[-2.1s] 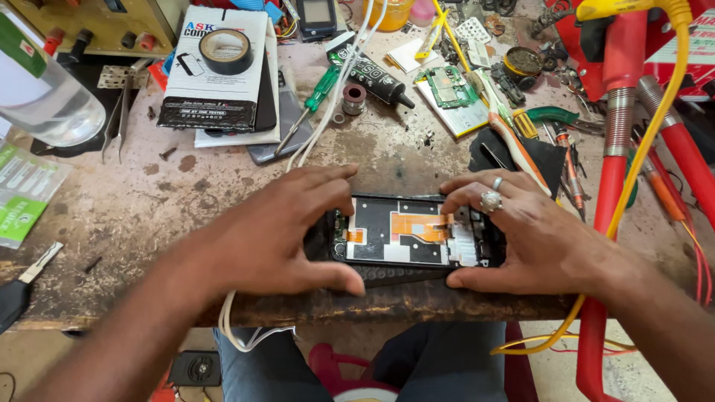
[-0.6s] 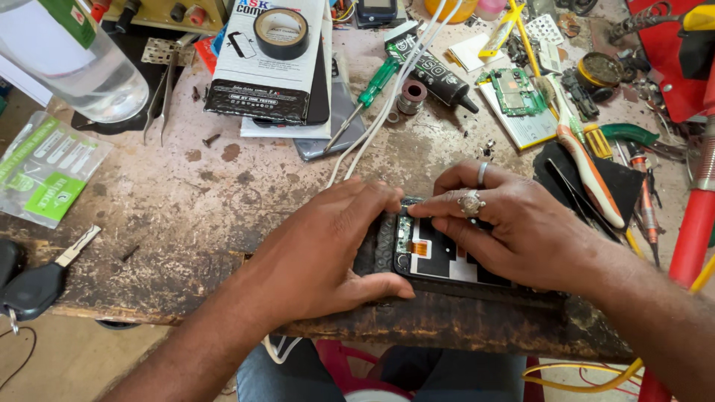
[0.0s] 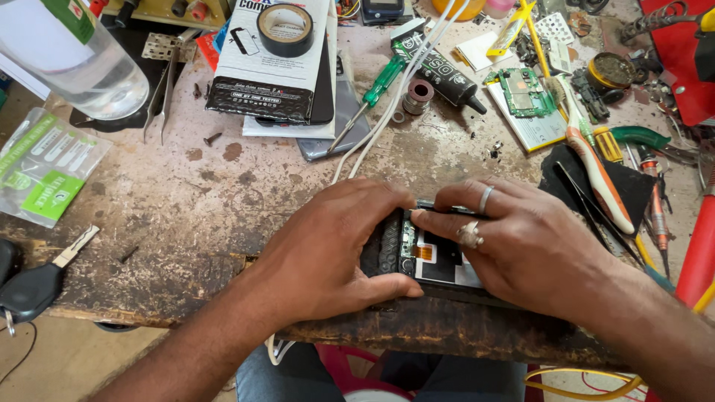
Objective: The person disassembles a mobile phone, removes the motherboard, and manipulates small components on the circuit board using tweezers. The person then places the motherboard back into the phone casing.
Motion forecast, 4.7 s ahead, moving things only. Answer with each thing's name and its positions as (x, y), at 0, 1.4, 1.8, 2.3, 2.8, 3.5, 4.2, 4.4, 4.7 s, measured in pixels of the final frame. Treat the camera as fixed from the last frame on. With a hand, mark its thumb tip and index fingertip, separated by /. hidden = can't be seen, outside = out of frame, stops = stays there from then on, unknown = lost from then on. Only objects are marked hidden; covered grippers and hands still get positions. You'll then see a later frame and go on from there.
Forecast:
opened black smartphone chassis: (467, 252) (465, 246) (463, 245) (466, 247) (484, 250) (485, 244) stops
left hand: (418, 298)/(407, 200) (404, 240)/(407, 226) (407, 241)/(408, 225) (402, 242)/(406, 223) (401, 231)/(409, 176) (397, 232)/(419, 180) (401, 227)/(419, 178) stops
right hand: (464, 244)/(415, 220) (454, 251)/(423, 235) (457, 250)/(425, 239) (463, 254)/(422, 241) (434, 240)/(420, 230) (459, 225)/(422, 229) (489, 215)/(425, 225) (487, 212)/(421, 223) (485, 210)/(426, 228)

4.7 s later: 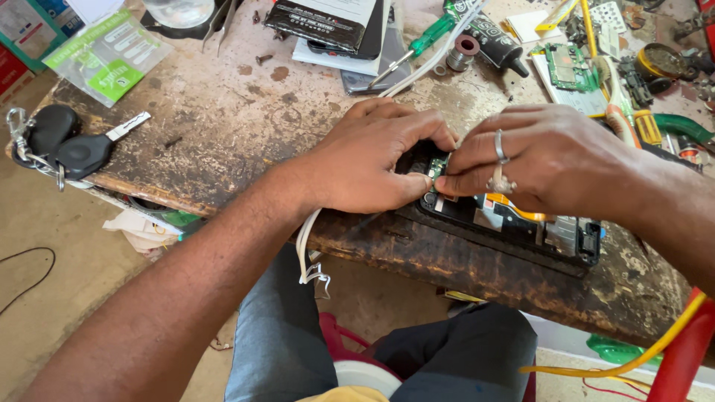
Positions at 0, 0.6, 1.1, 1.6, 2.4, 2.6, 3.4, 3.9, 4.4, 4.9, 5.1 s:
opened black smartphone chassis: (507, 211) (506, 211) (508, 211) (508, 209) (509, 207) (507, 209) (497, 210) (490, 211) (492, 211) (488, 208) (486, 208)
left hand: (423, 186)/(449, 145) (422, 188)/(449, 146) (426, 185)/(450, 145) (425, 184)/(450, 144) (423, 183)/(450, 141) (422, 185)/(450, 141) (422, 185)/(450, 144) (423, 188)/(449, 146) (420, 189)/(453, 142) (426, 189)/(451, 147) (422, 208)/(455, 142)
right hand: (508, 185)/(448, 190) (459, 191)/(447, 182) (493, 198)/(444, 183) (506, 192)/(445, 184) (496, 187)/(450, 172) (490, 190)/(448, 179) (485, 217)/(444, 185) (486, 219)/(445, 186) (489, 209)/(445, 192) (485, 212)/(446, 189) (491, 214)/(449, 195)

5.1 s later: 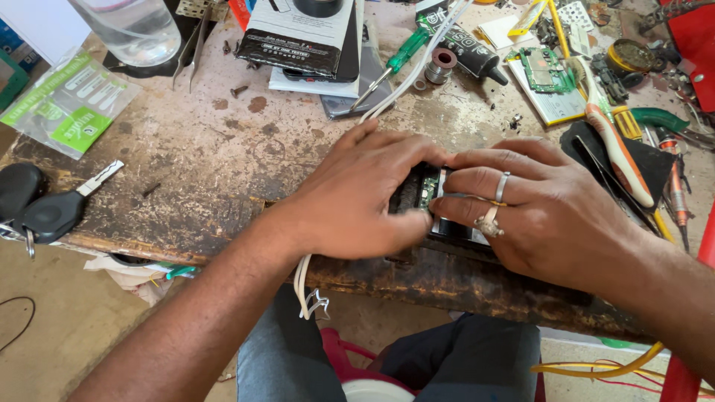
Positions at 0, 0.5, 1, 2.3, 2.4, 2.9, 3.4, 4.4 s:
left hand: (417, 223)/(442, 153) (434, 247)/(439, 139) (430, 256)/(420, 208) (432, 257)/(425, 216) (431, 259)/(426, 220) (429, 260)/(425, 225) (423, 252)/(416, 214) (406, 250)/(408, 189)
right hand: (486, 222)/(443, 208) (472, 225)/(441, 215) (487, 231)/(439, 213) (475, 180)/(438, 175) (477, 178)/(445, 174) (468, 198)/(434, 182) (574, 206)/(553, 182) (548, 186)/(539, 165)

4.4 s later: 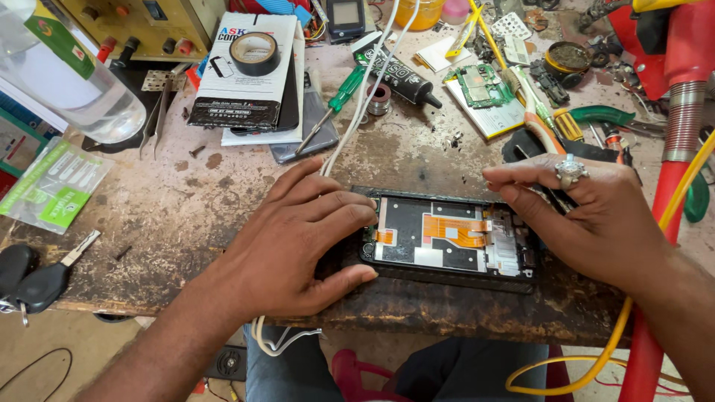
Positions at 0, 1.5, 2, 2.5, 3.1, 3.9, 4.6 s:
left hand: (372, 275)/(368, 215) (373, 272)/(373, 216) (374, 272)/(372, 222) (372, 267)/(377, 220) (376, 268)/(378, 216) (381, 258)/(370, 214) (455, 275)/(475, 206)
right hand: (508, 194)/(497, 174) (519, 186)/(508, 171) (449, 254)/(436, 230) (414, 255)/(386, 237) (413, 264)/(391, 233) (570, 222)/(572, 196) (481, 286)/(498, 196)

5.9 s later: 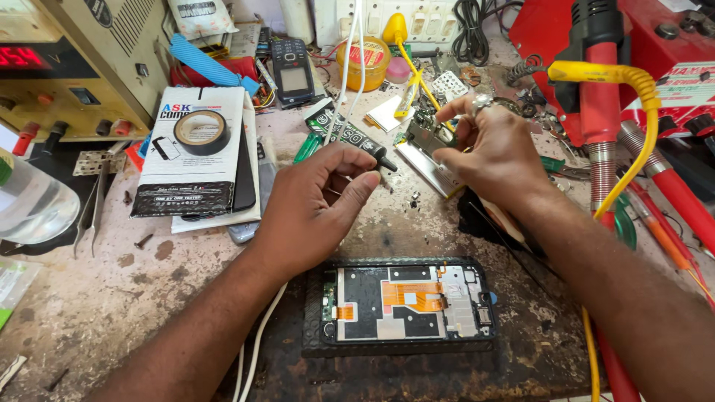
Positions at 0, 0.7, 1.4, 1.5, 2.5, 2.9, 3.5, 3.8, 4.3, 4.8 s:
opened black smartphone chassis: (407, 301) (407, 301) (407, 301) (407, 301) (423, 296) (426, 298) (422, 300) stops
green phone motherboard: (431, 142) (395, 173) (447, 229) (473, 238) (485, 281) (471, 292) (467, 294) stops
left hand: (375, 178)/(370, 166) (375, 182)/(380, 142) (415, 235)/(421, 162) (431, 254)/(445, 193) (432, 344)/(423, 304) (434, 348)/(425, 299) (434, 349)/(426, 296) (433, 349)/(424, 296) (429, 364)/(425, 293) (434, 363)/(423, 294)
right hand: (439, 158)/(443, 124) (428, 187)/(415, 154) (470, 220)/(453, 189) (493, 227)/(482, 199) (482, 269)/(472, 243) (475, 276)/(462, 251) (470, 281)/(459, 253) (471, 284)/(459, 262) (466, 286)/(457, 262) (462, 290)/(456, 260)

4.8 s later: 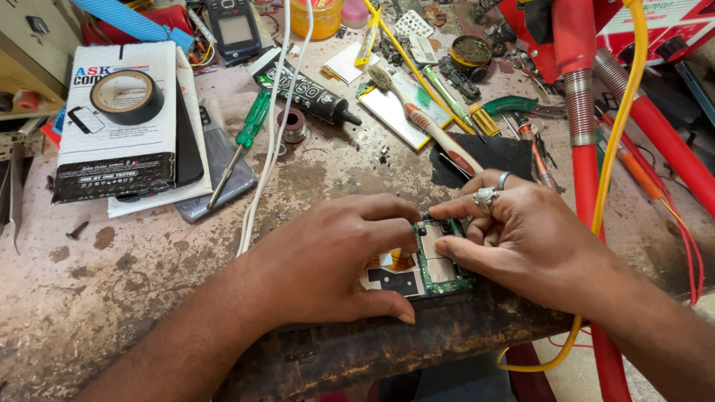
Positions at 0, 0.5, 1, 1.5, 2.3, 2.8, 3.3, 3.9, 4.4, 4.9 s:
green phone motherboard: (441, 256) (443, 256) (443, 256) (443, 256) (440, 254) (442, 254) (436, 237) (443, 253) stops
left hand: (415, 325)/(401, 256) (414, 324)/(408, 253) (420, 324)/(400, 252) (427, 322)/(400, 259) (406, 274)/(398, 253) (402, 260)/(395, 248) (435, 339)/(392, 254) (417, 290)/(397, 256) (409, 275)/(397, 248) (405, 256)/(391, 241)
right hand: (441, 248)/(433, 218) (483, 236)/(472, 225) (462, 285)/(451, 218) (460, 309)/(465, 223) (479, 288)/(467, 268) (462, 306)/(440, 277) (428, 295)/(435, 284) (480, 212)/(490, 184) (476, 258)/(463, 235) (473, 253)/(476, 240)

